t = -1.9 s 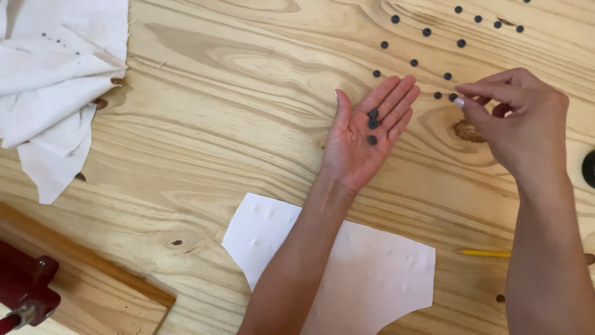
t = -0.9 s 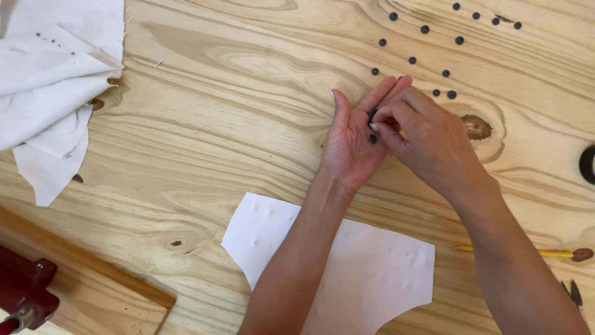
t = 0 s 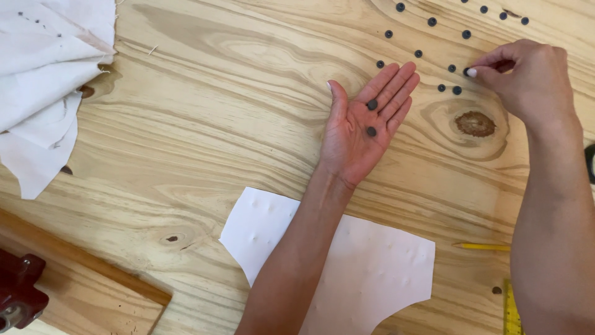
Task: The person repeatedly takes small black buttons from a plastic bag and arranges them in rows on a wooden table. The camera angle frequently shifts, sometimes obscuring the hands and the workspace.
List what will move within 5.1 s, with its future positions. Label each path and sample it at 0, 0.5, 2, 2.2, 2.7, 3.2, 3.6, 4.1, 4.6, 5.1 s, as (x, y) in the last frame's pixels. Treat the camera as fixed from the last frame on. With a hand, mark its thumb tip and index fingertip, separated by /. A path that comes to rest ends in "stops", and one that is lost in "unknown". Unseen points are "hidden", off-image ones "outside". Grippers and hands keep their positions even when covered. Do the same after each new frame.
small black button: (372, 104) (374, 106) (369, 115) (372, 113) (371, 114) (433, 73) (423, 80) stops
small black button: (371, 132) (369, 133) (362, 134) (364, 132) (363, 133) (357, 130) (357, 130) (357, 136) (350, 137) (350, 139)
left hand: (331, 78)/(398, 65) (332, 79)/(399, 66) (321, 81)/(385, 61) (323, 79)/(392, 60) (325, 78)/(391, 62) (316, 77)/(384, 59) stops
right hand: (475, 70)/(477, 69) (392, 107)/(388, 99) (398, 100)/(400, 102) (411, 98)/(414, 92) (383, 113)/(382, 111) (444, 74)/(444, 71) (440, 81)/(435, 75) (379, 127)/(373, 120) (378, 128)/(370, 133) (376, 136)/(375, 136)

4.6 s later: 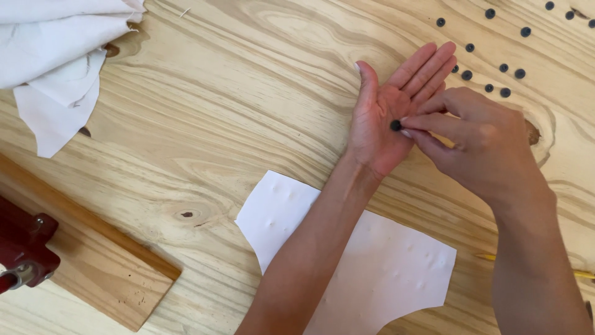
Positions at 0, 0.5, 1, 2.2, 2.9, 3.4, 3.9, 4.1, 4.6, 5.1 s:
small black button: (395, 125) (393, 127) (408, 115) (473, 47) stops
left hand: (358, 59)/(437, 45) (359, 58)/(435, 44) (356, 55)/(430, 39) (330, 133)/(417, 94) outside outside outside outside outside outside
right hand: (415, 120)/(406, 124) (411, 128)/(410, 129) (421, 118)/(422, 111) outside outside outside outside outside outside outside

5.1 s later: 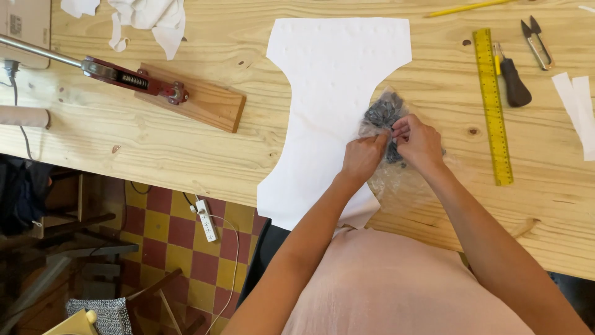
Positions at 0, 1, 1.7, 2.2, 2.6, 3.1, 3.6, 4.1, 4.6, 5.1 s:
handful of black buttons: hidden hidden hidden (355, 146) (350, 129) hidden hidden hidden outside outside
left hand: (381, 141)/(383, 139) (377, 144)/(380, 146) (375, 146)/(366, 141) (359, 136)/(360, 139) (354, 114)/(359, 113) (356, 73)/(356, 68) (353, 5)/(354, 4) outside outside outside
right hand: (398, 140)/(396, 129) (395, 142)/(391, 131) (394, 142)/(391, 132) (392, 144)/(390, 135) (393, 130)/(391, 121) (365, 72)/(354, 64) (349, 1)/outside outside outside outside

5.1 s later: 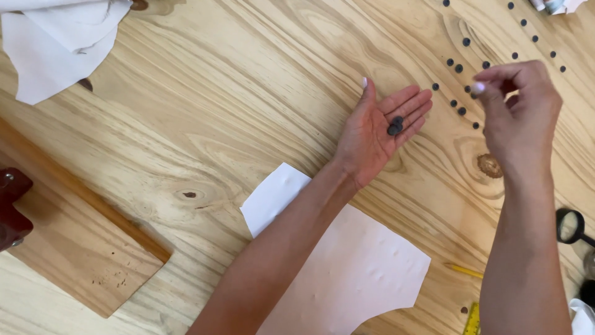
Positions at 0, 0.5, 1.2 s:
left hand: (368, 78)/(420, 88) (360, 77)/(408, 86) (376, 79)/(405, 83)
right hand: (481, 81)/(479, 79) (405, 119)/(402, 114) (401, 121)/(400, 119)

